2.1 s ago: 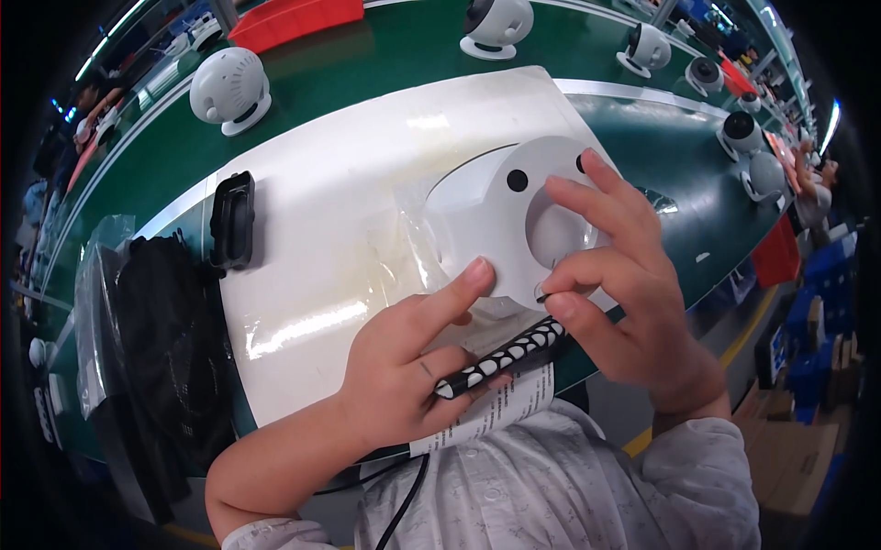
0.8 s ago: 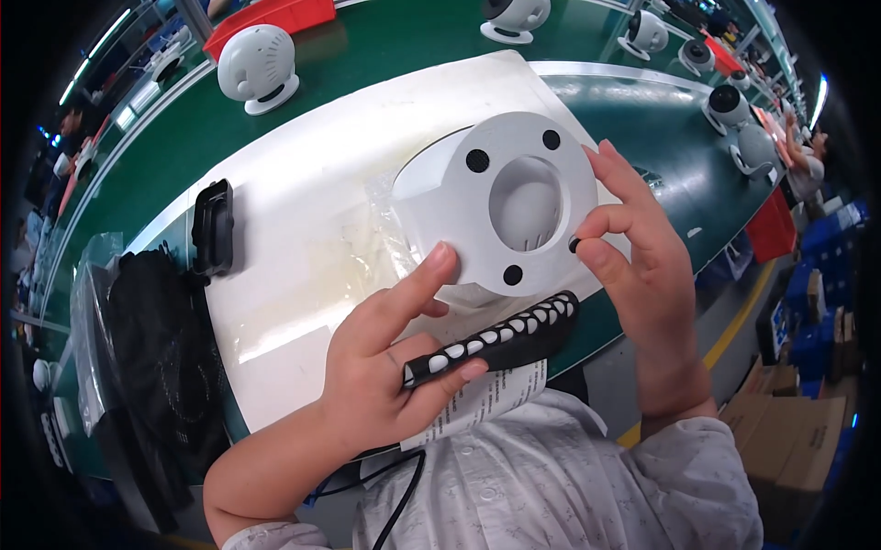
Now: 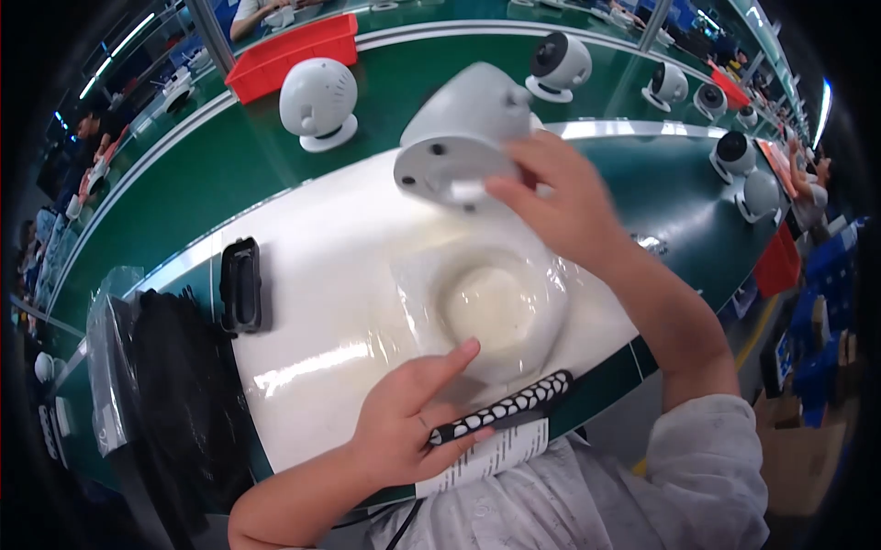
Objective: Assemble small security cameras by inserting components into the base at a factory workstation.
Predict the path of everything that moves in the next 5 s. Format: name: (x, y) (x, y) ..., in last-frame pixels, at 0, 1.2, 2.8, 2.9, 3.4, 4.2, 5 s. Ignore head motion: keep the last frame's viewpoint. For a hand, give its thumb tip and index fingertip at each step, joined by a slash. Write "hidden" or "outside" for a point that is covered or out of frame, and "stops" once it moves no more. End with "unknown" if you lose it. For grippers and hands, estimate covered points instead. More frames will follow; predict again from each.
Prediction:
white security camera: (464, 137) (660, 90) stops
white security camera: (559, 66) (550, 131) (510, 273) (510, 273) (510, 273) (525, 270) (521, 274)
sheet of black adhesive rubber pads: (501, 411) (480, 384) (487, 394) (488, 392) (512, 395) (518, 391) (520, 389)
left hand: (477, 431)/(459, 420) (460, 404)/(451, 381) (463, 410)/(464, 399) (463, 410)/(468, 399) (470, 408)/(485, 395) (470, 405)/(493, 386) (473, 407)/(496, 382)
right hand: (499, 184)/(496, 163) (600, 108)/(588, 108) (555, 387)/(572, 384) (548, 382)/(567, 358) (587, 255)/(648, 175) (590, 263)/(594, 204) (552, 245)/(532, 134)

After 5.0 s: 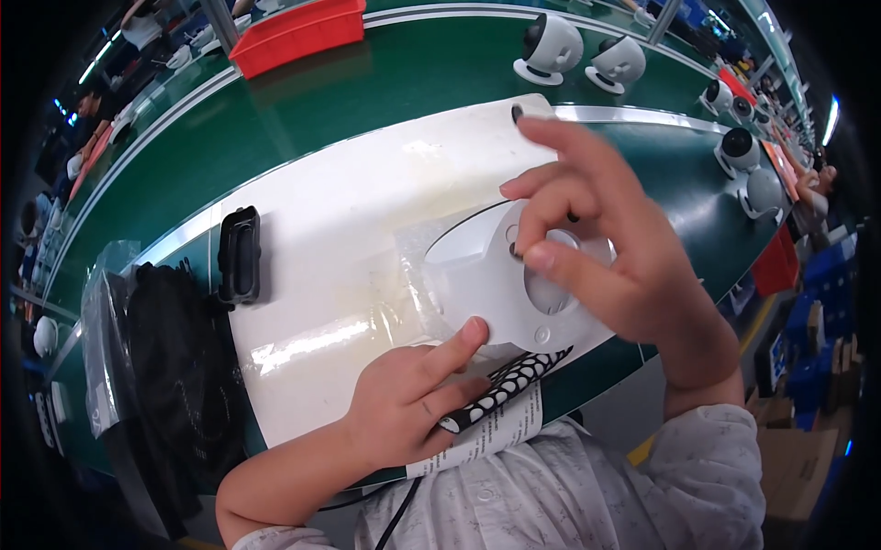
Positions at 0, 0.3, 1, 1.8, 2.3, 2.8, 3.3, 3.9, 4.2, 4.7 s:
white security camera: (507, 275) (509, 273) (517, 264) (463, 308) (508, 260) (537, 252) (523, 255) (535, 253) (541, 251) (551, 253)
white security camera: (549, 48) (549, 48) (549, 48) (602, 62) (655, 138) (644, 139) stops
sheet of black adhesive rubber pads: (504, 390) (507, 388) (511, 382) (499, 394) (509, 371) (526, 381) (531, 381) (535, 380) stops
left hand: (456, 406)/(479, 383) (456, 403)/(480, 382) (464, 398)/(486, 374) (445, 394)/(442, 360) (459, 390)/(479, 366) (476, 393)/(493, 374) (493, 387)/(510, 370) (516, 400)/(498, 385) (515, 397)/(493, 385) (507, 392)/(495, 378)
right hand: (540, 251)/(522, 125) (544, 248)/(540, 115) (575, 270)/(553, 213) (556, 100)/(568, 71) (612, 203)/(618, 164) (578, 328)/(593, 311) (567, 324)/(581, 299) (562, 398)/(575, 361) (559, 397)/(570, 404) (617, 289)/(622, 278)

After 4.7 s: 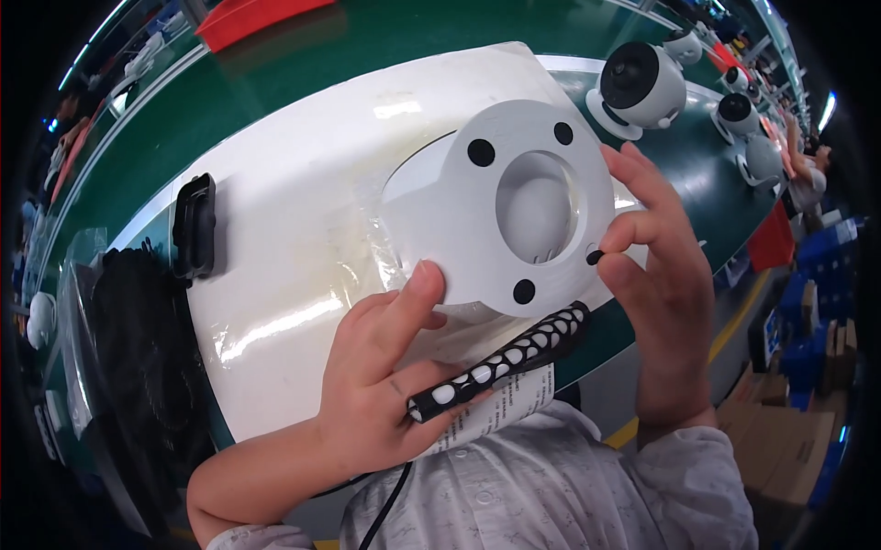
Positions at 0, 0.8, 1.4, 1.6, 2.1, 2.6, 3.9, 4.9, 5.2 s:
white security camera: (500, 209) outside outside stops
white security camera: (639, 88) (639, 88) (635, 85) (644, 81) (551, 214) (509, 210) stops
sheet of black adhesive rubber pads: (500, 364) (500, 363) (498, 357) (495, 352) (497, 363) (494, 344) (482, 344) (481, 347) (473, 357)
left hand: (464, 384)/(446, 368) (468, 394)/(467, 367) (465, 388)/(462, 358) (460, 383)/(455, 354) (460, 391)/(460, 365) (454, 371)/(449, 335) (454, 368)/(445, 346) (458, 373)/(447, 350) (463, 377)/(451, 356)
right hand: (601, 260)/(608, 245) (475, 52)/(472, 39) (571, 146)/(593, 116) (606, 140)/(621, 113) (601, 136)/(574, 107) (571, 389)/(576, 298) (535, 357)/(550, 368) (571, 390)/(595, 397) (554, 379)/(566, 384)

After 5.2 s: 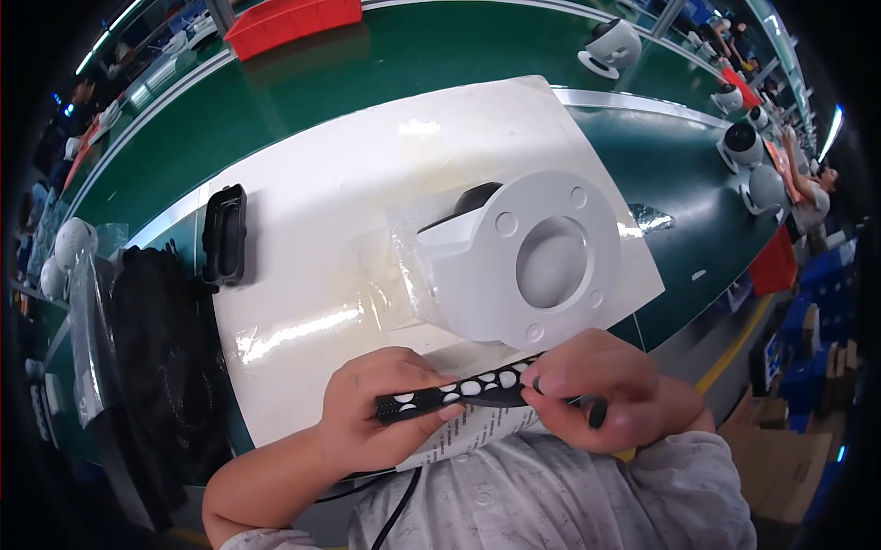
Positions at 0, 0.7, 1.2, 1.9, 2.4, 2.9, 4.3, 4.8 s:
white security camera: (520, 258) (516, 262) (515, 260) (498, 266) (520, 258) stops
sheet of black adhesive rubber pads: (463, 392) (479, 387) (487, 385) (491, 382) (492, 381) (488, 381) stops
left hand: (454, 408)/(444, 389) (444, 400)/(457, 380) (448, 396)/(459, 371) (459, 400)/(465, 372) (463, 399)/(471, 371) (472, 399)/(468, 371) (471, 400)/(463, 372) (465, 399)/(470, 368)
right hand: (536, 415)/(540, 424) (598, 207)/(606, 75) (604, 241)/(658, 105) (554, 262)/(529, 216) (565, 325)/(569, 313) (550, 332)/(550, 311) (541, 346)/(554, 320) (537, 343)/(546, 316)

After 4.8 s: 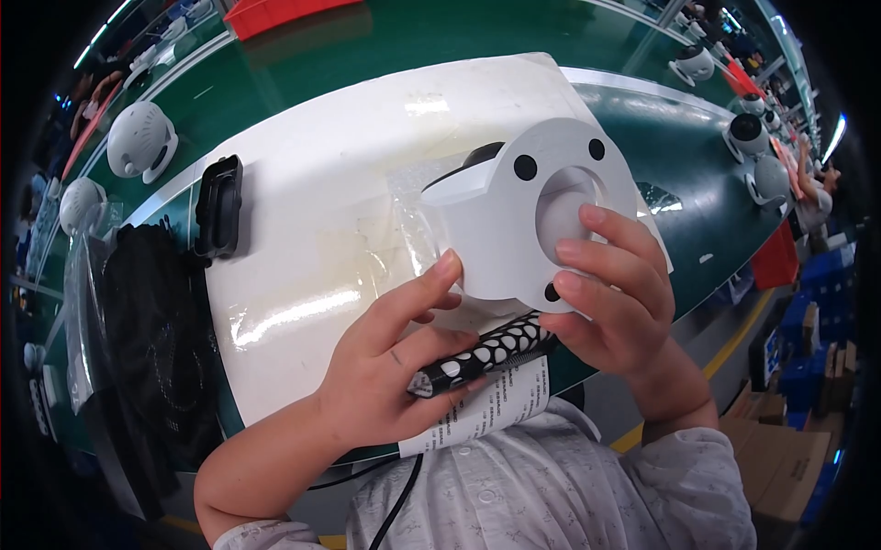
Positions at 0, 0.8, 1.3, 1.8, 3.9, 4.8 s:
white security camera: (520, 216) (534, 195) (528, 195) (519, 202) (486, 15) (486, 15)
white security camera: (140, 140) (140, 140) (140, 140) (140, 140) (413, 141) (510, 210)
left hand: (464, 376)/(470, 340) (458, 374)/(473, 349) (443, 366)/(461, 349) (442, 363)/(458, 345) (446, 376)/(451, 349) (445, 365)/(423, 349)
right hand: (542, 314)/(553, 280) (547, 365)/(554, 292) (540, 364)/(545, 372) (611, 297)/(620, 273) (506, 89)/(498, 83) (538, 352)/(582, 290)

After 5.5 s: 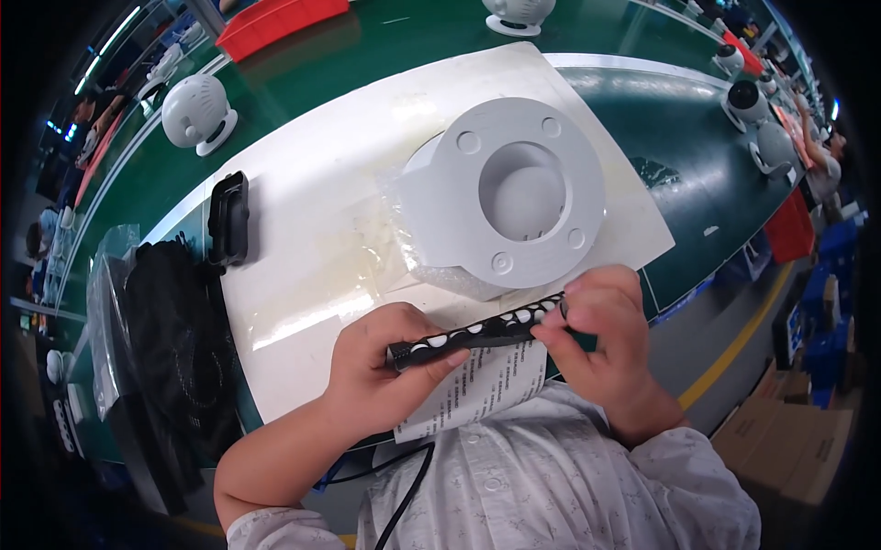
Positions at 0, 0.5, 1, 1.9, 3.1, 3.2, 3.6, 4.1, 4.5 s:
left hand: (458, 355)/(431, 350) (446, 366)/(458, 342) (441, 354)/(454, 338) (445, 354)/(455, 335) (469, 350)/(458, 331) (464, 349)/(455, 332) stops
right hand: (539, 329)/(557, 319) (530, 374)/(533, 356) (582, 132)/(592, 7) (513, 147)/(478, 30) (538, 311)/(532, 259) (529, 328)/(526, 261) (503, 361)/(513, 366) (603, 268)/(599, 238) (590, 225)/(557, 206)

